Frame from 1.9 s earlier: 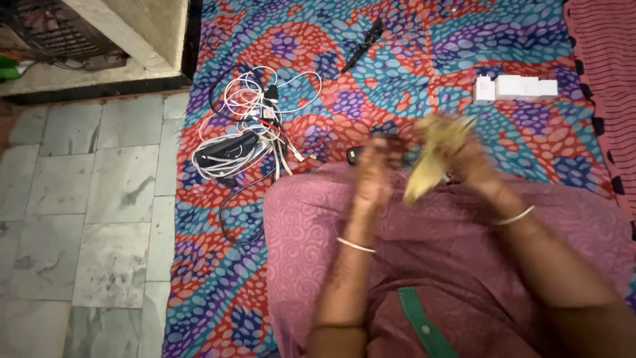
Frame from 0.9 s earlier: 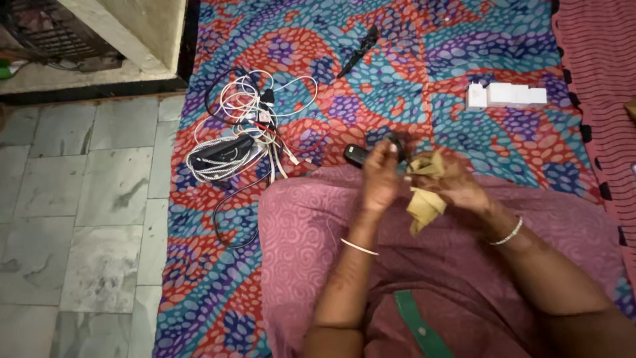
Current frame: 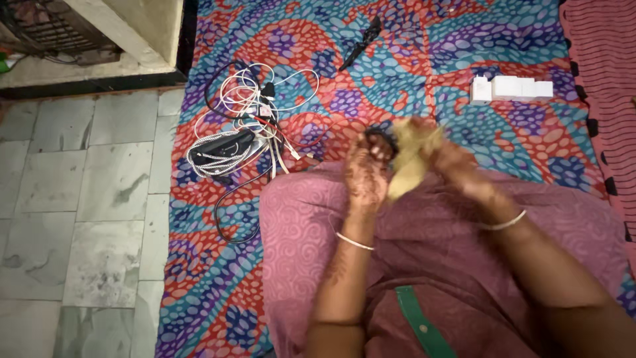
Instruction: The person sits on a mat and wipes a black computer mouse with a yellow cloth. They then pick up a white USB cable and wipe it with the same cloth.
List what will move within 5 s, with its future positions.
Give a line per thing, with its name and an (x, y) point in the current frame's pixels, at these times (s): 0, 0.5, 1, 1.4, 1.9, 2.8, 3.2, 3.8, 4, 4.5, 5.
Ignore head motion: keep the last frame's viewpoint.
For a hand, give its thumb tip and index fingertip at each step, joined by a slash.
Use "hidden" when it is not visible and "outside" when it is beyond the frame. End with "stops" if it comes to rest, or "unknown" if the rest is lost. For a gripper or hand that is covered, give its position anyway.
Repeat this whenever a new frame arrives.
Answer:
black wired computer mouse: (382, 142) (369, 140) (373, 153) (400, 155) (405, 140) (410, 143) (391, 136) (395, 137) (403, 135) (427, 144) (402, 160)
yellow cloth: (411, 157) (411, 176) (430, 174) (427, 148) (420, 172) (425, 176) (410, 164) (412, 172) (404, 175) (456, 156) (444, 170)
left hand: (361, 137)/(369, 140) (391, 141)/(400, 141) (406, 145)/(411, 144) (353, 135)/(368, 135) (383, 136)/(394, 136) (412, 139)/(420, 141) (375, 135)/(381, 131) (385, 138)/(385, 135) (387, 135)/(391, 130) (431, 165)/(427, 145) (375, 133)/(386, 131)
right hand: (428, 159)/(418, 143) (413, 171)/(404, 144) (435, 169)/(427, 146) (430, 155)/(426, 133) (420, 166)/(416, 149) (418, 166)/(420, 149) (411, 168)/(412, 145) (404, 173)/(402, 144) (395, 175)/(399, 167) (440, 152)/(447, 135) (431, 163)/(431, 138)

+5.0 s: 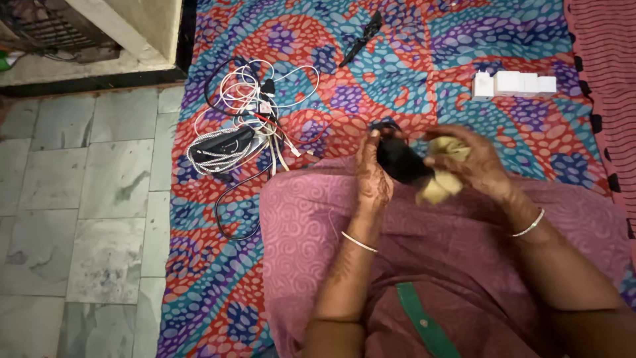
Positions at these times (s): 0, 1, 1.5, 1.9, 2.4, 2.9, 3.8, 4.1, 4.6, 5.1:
black wired computer mouse: (401, 161) (401, 172) (374, 172) (390, 172) (370, 149) (380, 155) (363, 167) (366, 152) (368, 145) (387, 162)
yellow cloth: (443, 171) (425, 188) (389, 196) (399, 212) (378, 171) (410, 144) (348, 141) (362, 196) (354, 165) (385, 219)
left hand: (374, 135)/(384, 133) (391, 145)/(403, 136) (359, 152)/(376, 153) (358, 155)/(375, 141) (358, 150)/(371, 133) (364, 144)/(377, 132) (350, 149)/(375, 136) (351, 149)/(375, 137) (352, 153)/(372, 142) (368, 149)/(403, 151)
right hand: (430, 165)/(430, 139) (429, 160)/(420, 141) (367, 200)/(381, 154) (390, 180)/(394, 156) (367, 177)/(372, 139) (416, 131)/(438, 121) (351, 155)/(350, 124) (359, 203)/(354, 179) (352, 179)/(351, 149) (393, 231)/(378, 212)

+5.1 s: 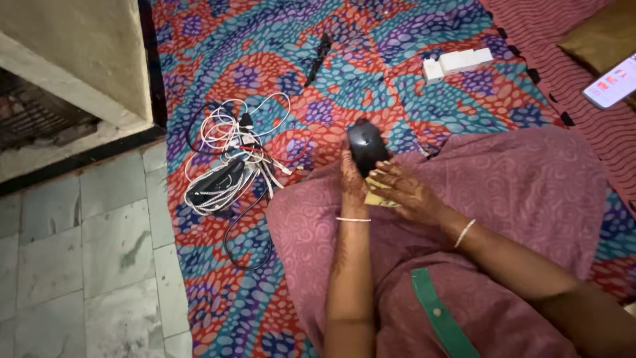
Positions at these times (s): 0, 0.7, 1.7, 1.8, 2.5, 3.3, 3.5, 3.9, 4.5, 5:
black wired computer mouse: (367, 147) (417, 145) (322, 126) (329, 131) (325, 137) (341, 126) (333, 131) (355, 146) (344, 135) (341, 127)
yellow cloth: (380, 193) (433, 147) (323, 164) (336, 173) (346, 172) (351, 120) (353, 148) (364, 131) (350, 167) (350, 167)
left hand: (346, 141)/(377, 134) (410, 123)/(434, 119) (315, 137)/(328, 114) (314, 136)/(329, 114) (304, 141)/(324, 123) (347, 131)/(341, 113) (325, 127)/(334, 115) (347, 127)/(356, 115) (333, 130)/(347, 122) (330, 130)/(345, 119)
right hand: (390, 203)/(371, 188) (425, 132)/(427, 115) (326, 165)/(312, 139) (335, 178)/(325, 153) (342, 171)/(342, 139) (341, 104)/(334, 95) (349, 134)/(349, 114) (356, 121)/(351, 100) (349, 178)/(345, 143) (356, 166)/(348, 136)

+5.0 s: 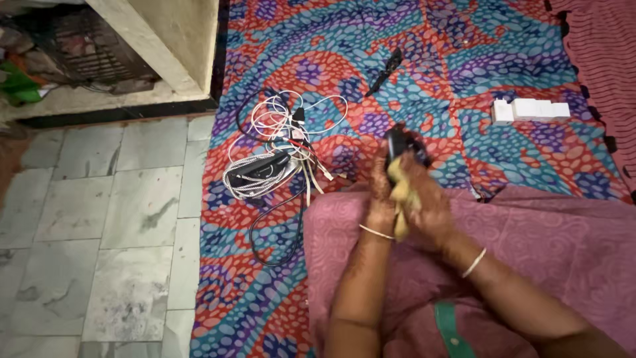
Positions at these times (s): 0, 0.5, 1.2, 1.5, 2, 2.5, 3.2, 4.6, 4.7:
black wired computer mouse: (396, 147) (389, 153) (389, 159) (400, 163) (445, 175) (451, 190) (448, 203) (515, 149) (504, 142)
yellow cloth: (401, 193) (394, 206) (405, 207) (414, 240) (434, 245) stops
left hand: (385, 148)/(403, 140) (378, 149)/(397, 139) (376, 147)/(394, 133) (387, 146)/(398, 129) (441, 163)/(439, 153) (458, 179)/(447, 160) (457, 191)/(451, 169) (413, 150)/(400, 144) (460, 162)/(454, 149)
right hand: (407, 193)/(407, 161) (396, 207)/(393, 177) (408, 201)/(407, 170) (429, 213)/(424, 196) (475, 177)/(472, 166) (485, 172)/(486, 159) (468, 181)/(461, 167) (501, 163)/(532, 132) (486, 163)/(526, 126)

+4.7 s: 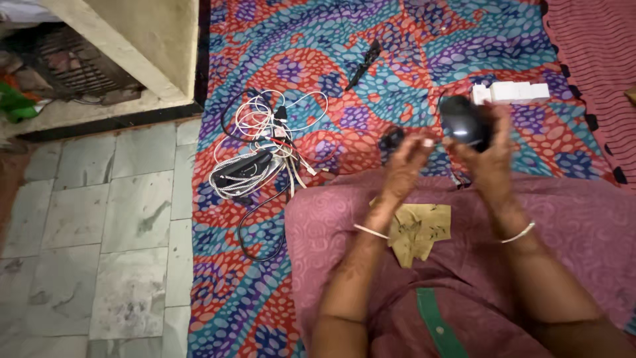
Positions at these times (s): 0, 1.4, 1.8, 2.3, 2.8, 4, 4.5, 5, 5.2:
black wired computer mouse: (464, 122) (460, 169) (465, 131) (424, 118) (461, 171) (443, 153) (418, 110) (380, 120) (415, 139)
left hand: (427, 145)/(424, 134) (439, 173)/(462, 146) (442, 154)/(439, 127) (406, 139)/(405, 110) (440, 176)/(446, 149) (423, 156)/(432, 130) (397, 134)/(392, 109) (371, 129)/(363, 106) (396, 143)/(402, 120)
right hand: (449, 144)/(483, 106) (473, 171)/(458, 163) (472, 143)/(472, 138) (462, 175)/(457, 166) (497, 133)/(496, 125) (511, 120)/(505, 119) (434, 142)/(425, 144) (459, 215)/(449, 195) (491, 183)/(490, 168)

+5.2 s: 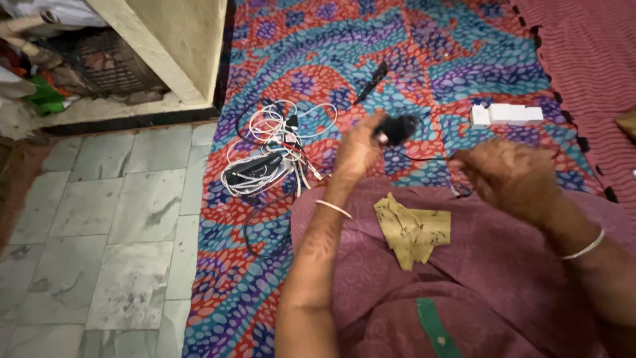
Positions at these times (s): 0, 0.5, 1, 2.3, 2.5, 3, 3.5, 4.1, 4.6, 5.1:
black wired computer mouse: (396, 129) (439, 149) (390, 103) (421, 185) (422, 175) (374, 136) (426, 184) (402, 152) (420, 181) (393, 157)
left hand: (380, 136)/(386, 114) (419, 156)/(425, 134) (384, 115)/(375, 98) (409, 188)/(416, 170) (403, 180)/(406, 162) (371, 147)/(362, 137) (416, 188)/(426, 168) (395, 159)/(383, 145) (411, 186)/(413, 164) (391, 164)/(380, 153)
right hand: (458, 167)/(458, 154) (459, 115)/(455, 112) (418, 162)/(420, 170) (442, 114)/(438, 122) (439, 126)/(436, 132) (412, 202)/(409, 194) (455, 100)/(454, 103) (421, 196)/(416, 188) (446, 129)/(441, 124) (406, 185)/(400, 180)

